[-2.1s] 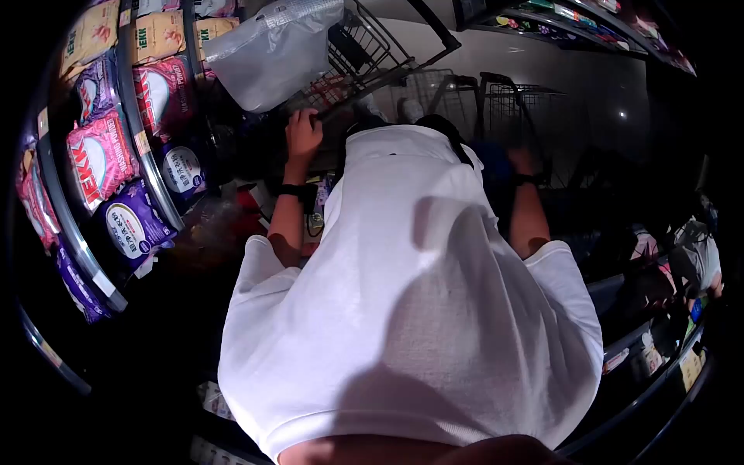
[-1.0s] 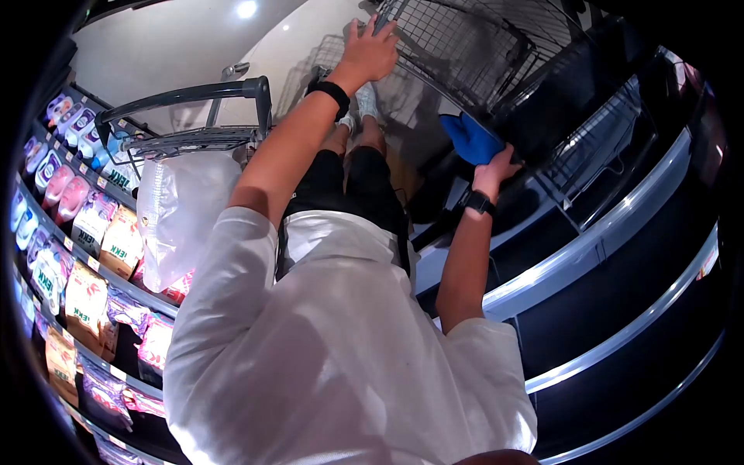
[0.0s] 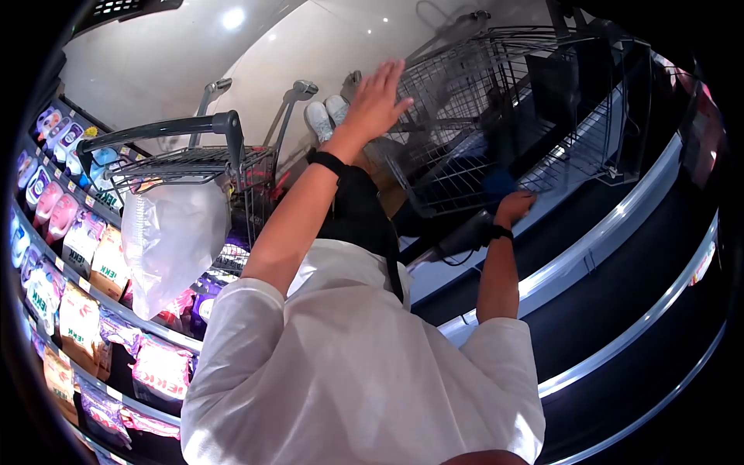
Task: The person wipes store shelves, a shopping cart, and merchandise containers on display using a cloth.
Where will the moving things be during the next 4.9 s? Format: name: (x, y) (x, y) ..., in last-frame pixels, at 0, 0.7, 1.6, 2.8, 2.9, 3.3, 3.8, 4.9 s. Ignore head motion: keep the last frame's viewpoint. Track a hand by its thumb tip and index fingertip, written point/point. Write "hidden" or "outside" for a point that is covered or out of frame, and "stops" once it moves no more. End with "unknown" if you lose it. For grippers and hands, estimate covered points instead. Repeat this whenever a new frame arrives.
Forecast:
blue and gray cleaning cloth: (500, 186) (503, 212) (368, 228) (232, 139) (218, 128) (142, 119) (114, 140) (61, 206)
shopping cart with white plastic bag: (198, 192) (198, 192) (198, 192) (198, 223) (187, 217) (176, 216) (181, 231) (179, 246)
empty wire shopping cart: (500, 122) (494, 143) (243, 217) stops
left hand: (411, 97)/(402, 62) (426, 176)/(431, 152) (227, 252)/(224, 230) (266, 256)/(264, 250) (265, 251)/(262, 245) (262, 233)/(260, 226) (261, 219)/(263, 215) (43, 218)/(67, 217)
right hand: (528, 190)/(530, 191) (525, 214)/(531, 214) (366, 210)/(384, 188) (173, 115)/(188, 91) (151, 111)/(167, 85) (99, 124)/(111, 104) (86, 161)/(92, 144) (68, 221)/(74, 209)

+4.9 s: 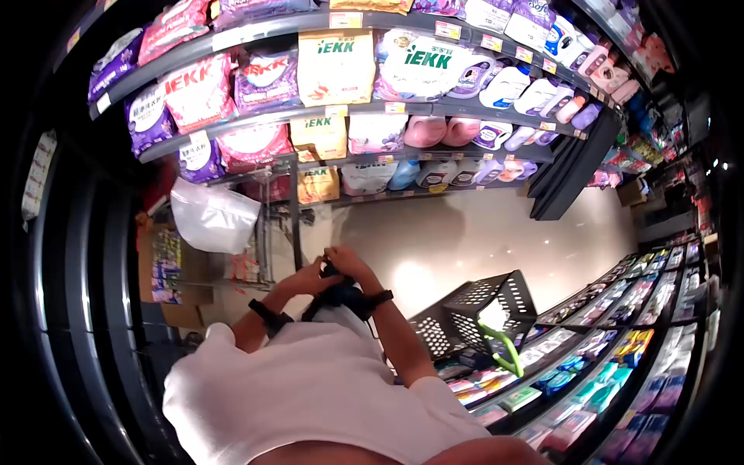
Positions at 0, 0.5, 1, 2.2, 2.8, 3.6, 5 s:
blue and gray cleaning cloth: (334, 274) (399, 175) (423, 77) (407, 99) (330, 75) (346, 90) (312, 98)
left hand: (342, 281)/(325, 262) (389, 178)/(400, 185) (415, 93)/(428, 99) (409, 112)/(410, 118) (323, 86)/(322, 81) (328, 96)/(334, 88) (309, 98)/(308, 100)
right hand: (327, 249)/(328, 255) (404, 167)/(407, 158) (423, 81)/(420, 67) (399, 96)/(401, 103) (333, 98)/(332, 98) (346, 109)/(344, 105) (316, 101)/(313, 106)

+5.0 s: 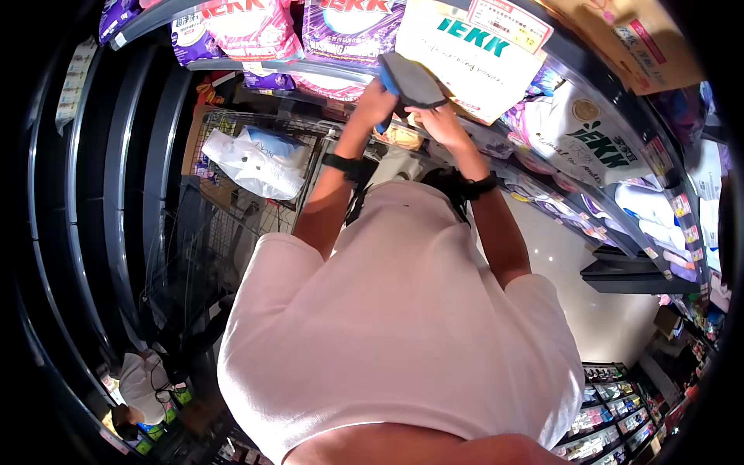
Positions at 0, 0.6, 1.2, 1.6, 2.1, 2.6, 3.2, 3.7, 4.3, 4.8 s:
blue and gray cleaning cloth: (408, 85) (498, 111) (475, 112) (462, 137) (414, 104) (394, 34) (407, 40) (347, 13) (341, 25) (317, 35)
left hand: (402, 88)/(403, 83) (474, 125)/(466, 121) (457, 129)/(454, 126) (444, 145)/(450, 137) (395, 98)/(384, 109) (426, 97)/(415, 42) (446, 65)/(399, 22) (348, 21)/outside (346, 39)/(322, 9) (317, 54)/(297, 38)
right hand: (411, 97)/(407, 96) (472, 132)/(469, 134) (487, 104)/(471, 125) (473, 135)/(475, 129) (420, 96)/(430, 117) (424, 58)/(421, 82) (449, 76)/(456, 99) (455, 73)/(456, 101) (456, 72)/(454, 102) (452, 72)/(448, 95)

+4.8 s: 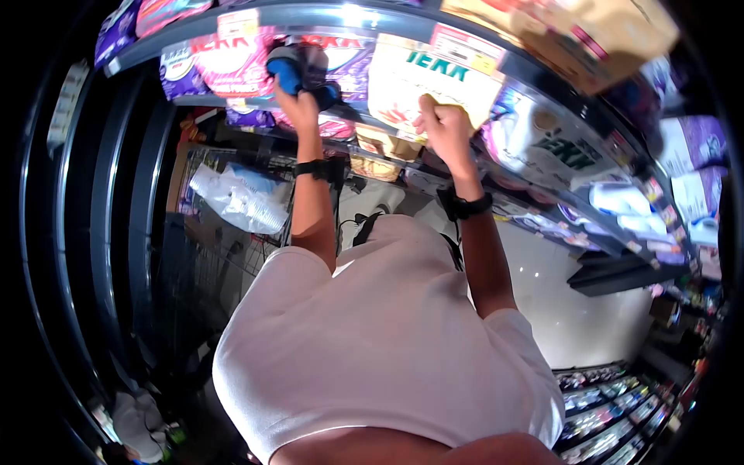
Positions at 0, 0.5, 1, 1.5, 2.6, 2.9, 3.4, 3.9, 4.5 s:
blue and gray cleaning cloth: (298, 72) (433, 184) (532, 201) (609, 236) (636, 221) (607, 216) (606, 227) (590, 212) (599, 229)
left hand: (297, 90)/(279, 75) (427, 187)/(427, 170) (525, 205)/(524, 187) (603, 245)/(607, 237) (615, 194)/(620, 181) (617, 196)/(615, 187) (602, 225)/(607, 214) (581, 222)/(578, 208) (586, 239)/(592, 224)
right hand: (421, 101)/(419, 122) (460, 205)/(482, 160) (538, 234)/(554, 209) (593, 237)/(611, 234) (643, 222)/(646, 217) (610, 218)/(613, 212) (605, 233)/(612, 220) (592, 230)/(594, 214) (597, 241)/(607, 224)

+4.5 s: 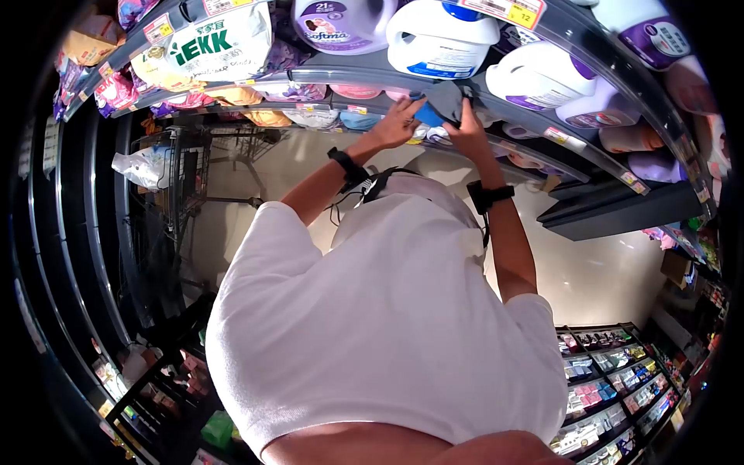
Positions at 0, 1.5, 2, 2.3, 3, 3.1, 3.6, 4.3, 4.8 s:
blue and gray cleaning cloth: (442, 103) (399, 105) (470, 97) (581, 124) (573, 109) (564, 113) (558, 103) (550, 90) (540, 97)
left hand: (417, 123)/(424, 99) (347, 119)/(339, 97) (462, 110)/(459, 82) (546, 87)/(540, 51) (551, 90)/(529, 53) (550, 91)/(526, 62) (519, 73)/(512, 67) (506, 89)/(515, 88) (525, 109)/(526, 84)
right hand: (442, 123)/(462, 96) (400, 109)/(404, 105) (479, 107)/(474, 94) (600, 129)/(608, 110) (571, 112)/(585, 98) (568, 113)/(581, 104) (550, 115)/(554, 93) (520, 103)/(526, 70) (509, 115)/(532, 92)

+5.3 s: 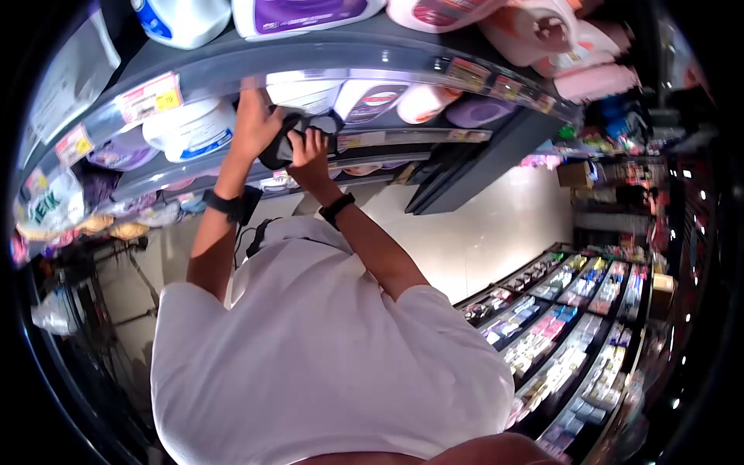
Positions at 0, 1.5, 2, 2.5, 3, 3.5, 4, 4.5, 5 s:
blue and gray cleaning cloth: (300, 137) (394, 117) (396, 103) (388, 103) (403, 106) (422, 123) (418, 117) (422, 118) (416, 110)
small lavender detergent bottle: (372, 100) (372, 100) (388, 82) (380, 81) (375, 88) (385, 103) (375, 130) (379, 131) (383, 88)
left hand: (275, 108)/(261, 77) (299, 122)/(308, 106) (385, 90)/(378, 81) (369, 100)/(369, 86) (376, 96)/(362, 84) (381, 125)/(393, 83) (384, 155)/(389, 106) (387, 154)/(386, 105) (396, 119)/(389, 67)
right hand: (285, 163)/(289, 134) (420, 112)/(432, 99) (404, 90)/(423, 78) (386, 101)/(418, 86) (421, 86)/(426, 71) (428, 109)/(425, 93) (423, 113)/(409, 100) (433, 121)/(415, 104) (433, 92)/(423, 83)

